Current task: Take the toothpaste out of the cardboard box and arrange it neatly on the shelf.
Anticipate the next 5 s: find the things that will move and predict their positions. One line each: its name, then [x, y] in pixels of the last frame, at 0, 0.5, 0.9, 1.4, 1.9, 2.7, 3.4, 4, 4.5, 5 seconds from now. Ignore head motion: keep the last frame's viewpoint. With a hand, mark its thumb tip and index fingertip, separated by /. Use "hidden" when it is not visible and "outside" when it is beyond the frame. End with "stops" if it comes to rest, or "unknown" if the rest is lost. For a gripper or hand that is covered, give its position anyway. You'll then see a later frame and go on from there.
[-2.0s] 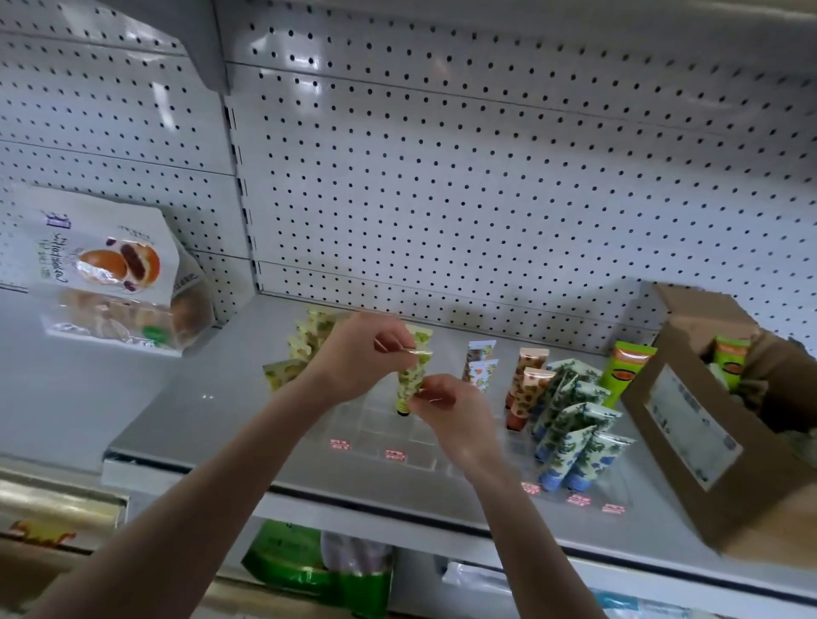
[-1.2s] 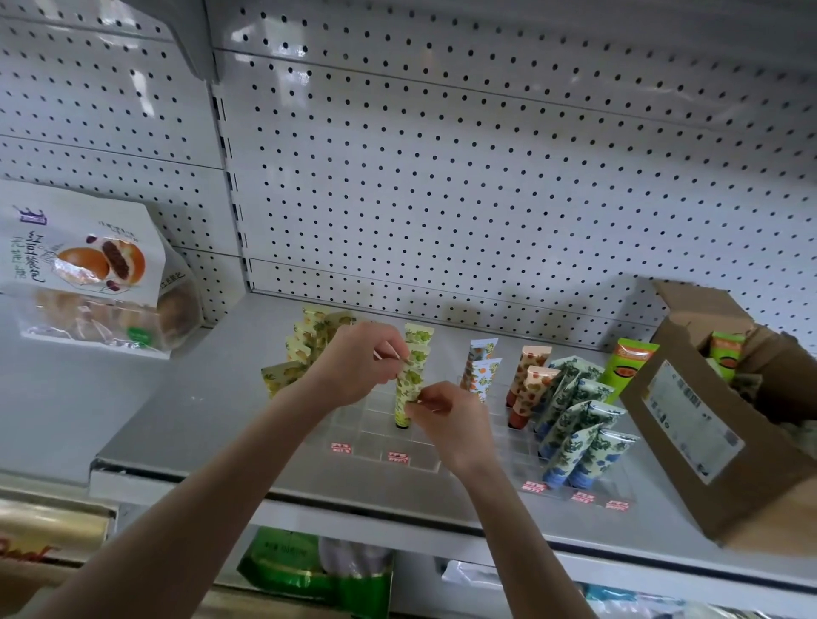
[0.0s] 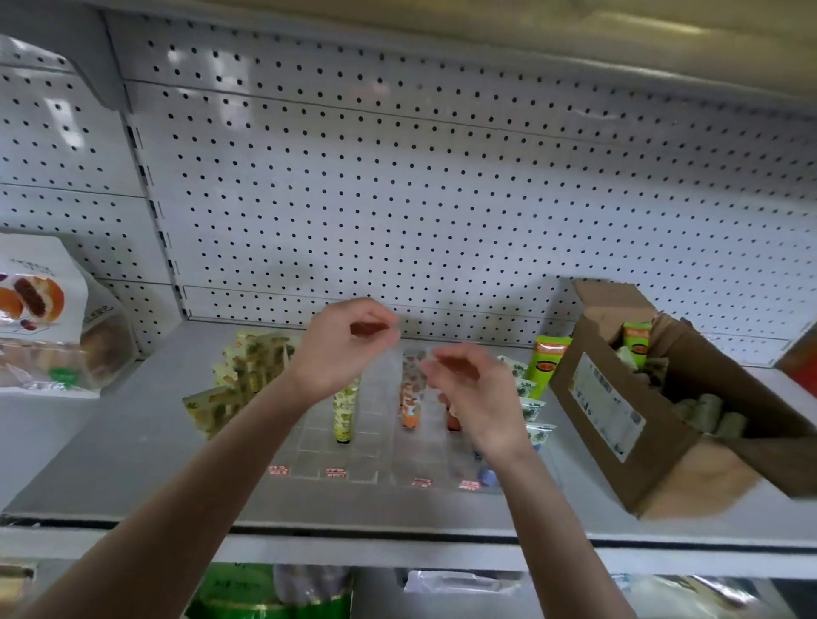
light green patterned tube: hidden hidden [689, 421] [689, 421] [685, 422] [741, 316] [546, 346] [364, 387] [341, 425] [343, 431]
left hand: [400, 333]/[405, 322] [592, 342]/[596, 330] [676, 368]/[669, 354] [664, 369]/[666, 361] [653, 363]/[652, 354] [692, 352]/[674, 335] [531, 366]/[530, 369] [368, 397]/[354, 395] [345, 431]/[336, 419] [346, 435]/[338, 427]
right hand: [427, 361]/[433, 350] [665, 342]/[669, 332] [732, 355]/[736, 347] [690, 398]/[674, 382] [681, 415]/[650, 404] [772, 280]/[764, 282] [561, 304]/[558, 304] [375, 349]/[371, 347] [350, 390]/[342, 383] [354, 394]/[346, 388]

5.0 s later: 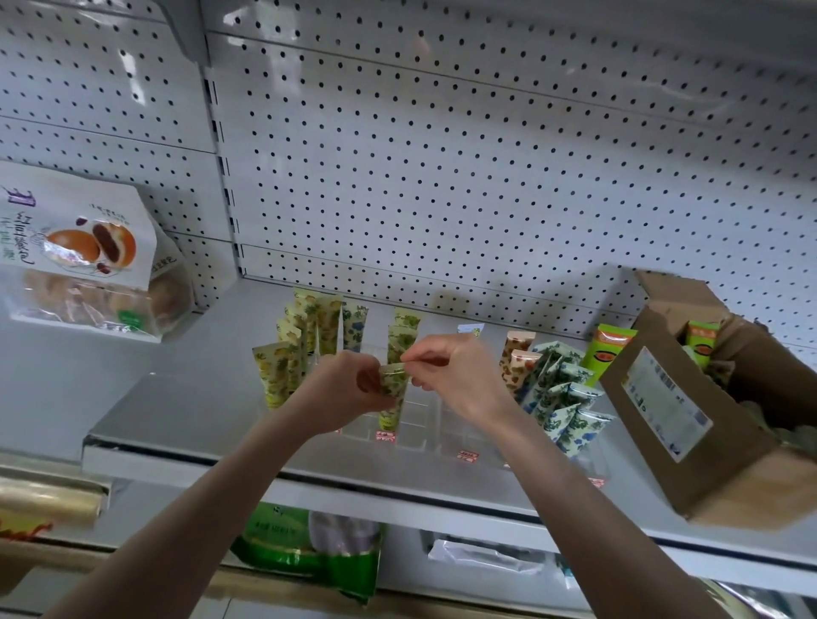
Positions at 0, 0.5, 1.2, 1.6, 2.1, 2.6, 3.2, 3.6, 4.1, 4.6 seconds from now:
light green patterned tube: [765, 426] [765, 426] [765, 426] [765, 426] [765, 426] [755, 429] [741, 427] [761, 372] [749, 318] [580, 322]
left hand: [395, 402]/[388, 393] [394, 403]/[385, 396] [437, 339]/[432, 334] [593, 351]/[589, 334] [733, 374]/[723, 362] [736, 375]/[727, 366] [722, 367]/[715, 360] [726, 369]/[719, 361] [751, 349]/[739, 332] [576, 343]/[566, 359]
right hand: [407, 363]/[399, 356] [405, 364]/[398, 358] [491, 325]/[489, 322] [661, 320]/[655, 316] [788, 357]/[792, 348] [758, 429]/[733, 403] [756, 424]/[727, 414] [812, 330]/[806, 346] [805, 274]/[791, 277] [598, 288]/[614, 278]

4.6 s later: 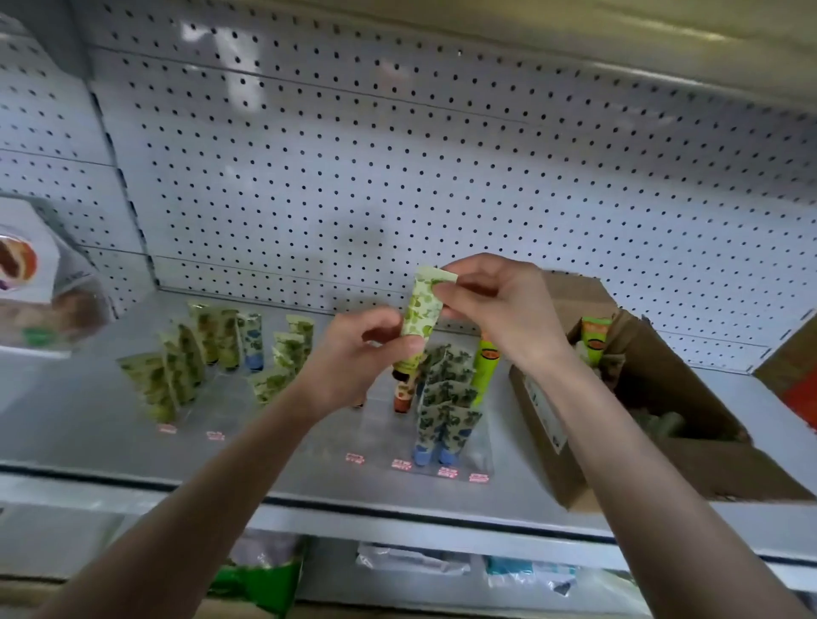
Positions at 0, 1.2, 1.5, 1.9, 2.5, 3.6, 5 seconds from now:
light green patterned tube: [421, 320] [277, 350] [293, 350] [309, 344] [319, 339] [320, 350] [323, 351]
left hand: [419, 341]/[398, 356] [277, 341]/[277, 343] [290, 320]/[296, 307] [304, 314]/[309, 308] [318, 305]/[323, 306] [316, 312]/[325, 311] [485, 323]/[488, 308]
right hand: [431, 287]/[436, 276] [291, 316]/[285, 309] [310, 319]/[299, 315] [321, 319]/[320, 314] [334, 313]/[329, 313] [331, 322]/[327, 325] [551, 305]/[552, 299]

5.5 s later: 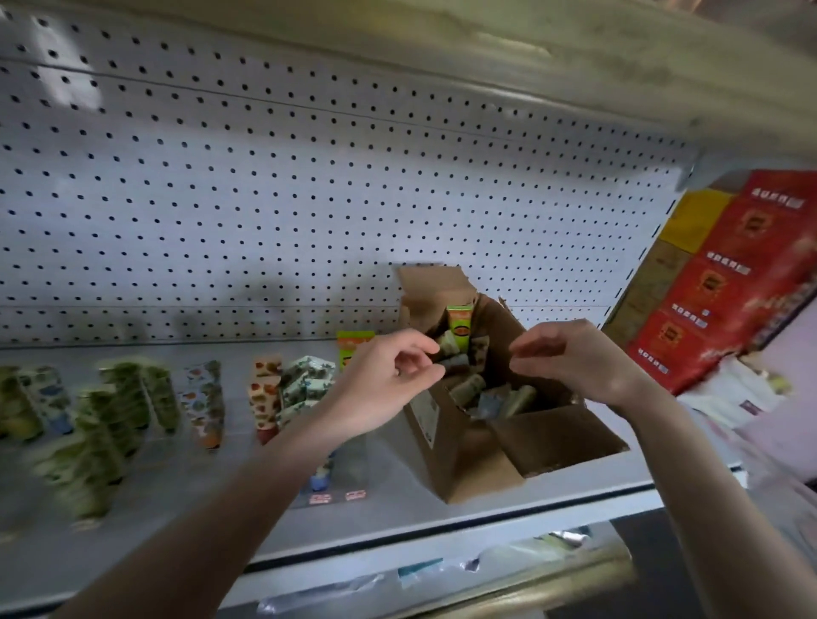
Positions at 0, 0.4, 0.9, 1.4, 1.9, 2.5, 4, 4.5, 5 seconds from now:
light green patterned tube: [517, 403] [528, 396] [492, 351] [440, 303] [277, 330] [107, 381] [129, 407] [135, 421] [135, 423]
left hand: [443, 365]/[444, 347] [441, 359]/[440, 345] [427, 349]/[428, 337] [432, 355]/[426, 346] [278, 383]/[265, 383] [109, 372]/[101, 362] [117, 373]/[116, 375] [125, 378]/[126, 381] [126, 381]/[117, 384]
right hand: [511, 365]/[507, 352] [521, 401]/[501, 388] [487, 351]/[494, 348] [442, 295]/[439, 299] [282, 308]/[288, 300] [129, 331]/[118, 336] [145, 378]/[133, 381] [148, 381]/[136, 383] [155, 379]/[139, 380]

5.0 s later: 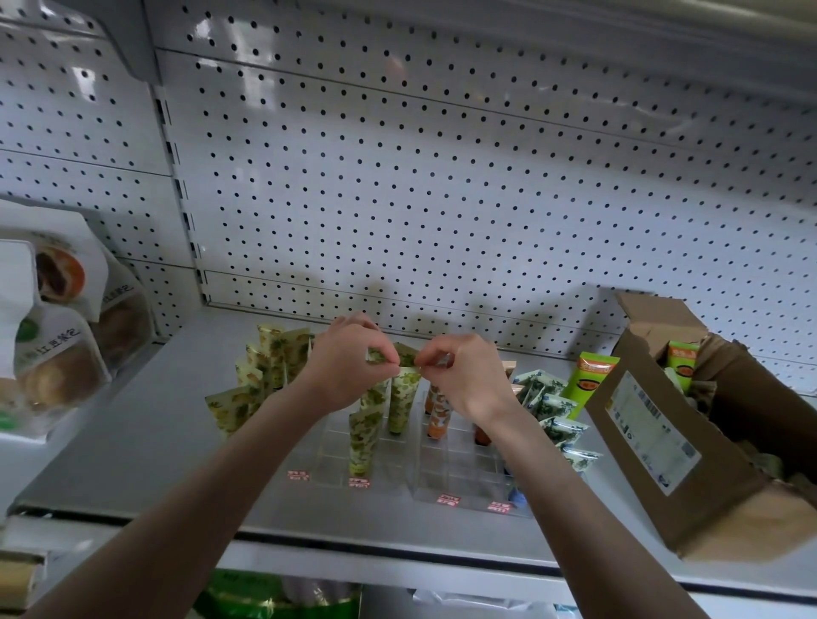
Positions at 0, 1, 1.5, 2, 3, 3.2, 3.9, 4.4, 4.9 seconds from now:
light green patterned tube: [713, 438] [713, 438] [713, 438] [713, 438] [778, 371] [793, 357] [597, 350] [489, 352] [450, 377]
left hand: [402, 362]/[403, 364] [538, 348]/[539, 334] [679, 386]/[671, 371] [706, 394]/[698, 383] [708, 392]/[701, 385] [746, 395]/[726, 399] [589, 380]/[568, 383] [481, 378]/[479, 368] [446, 392]/[443, 371]
right hand: [422, 364]/[412, 363] [586, 335]/[583, 327] [755, 364]/[767, 359] [725, 400]/[719, 391] [768, 369]/[764, 364] [783, 362]/[768, 347] [600, 330]/[602, 332] [499, 322]/[502, 323] [459, 353]/[470, 337]

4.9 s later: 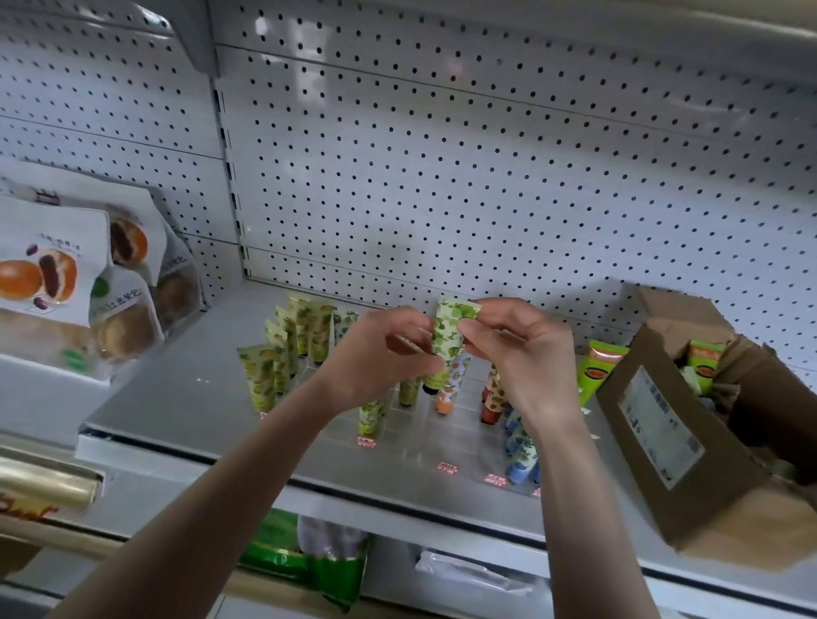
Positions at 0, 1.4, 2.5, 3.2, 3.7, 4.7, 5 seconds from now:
light green patterned tube: [447, 343] [565, 424] [422, 395] [404, 386] [400, 390] [412, 390] [412, 390]
left hand: [445, 359]/[444, 341] [561, 441]/[550, 438] [423, 355]/[427, 356] [408, 355]/[407, 353] [406, 346]/[402, 346] [478, 333]/[483, 328] [576, 353]/[577, 339]
right hand: [458, 323]/[468, 308] [595, 395]/[602, 394] [447, 366]/[446, 357] [429, 370]/[426, 355] [427, 371]/[419, 360] [532, 334]/[530, 328] [678, 334]/[677, 329]

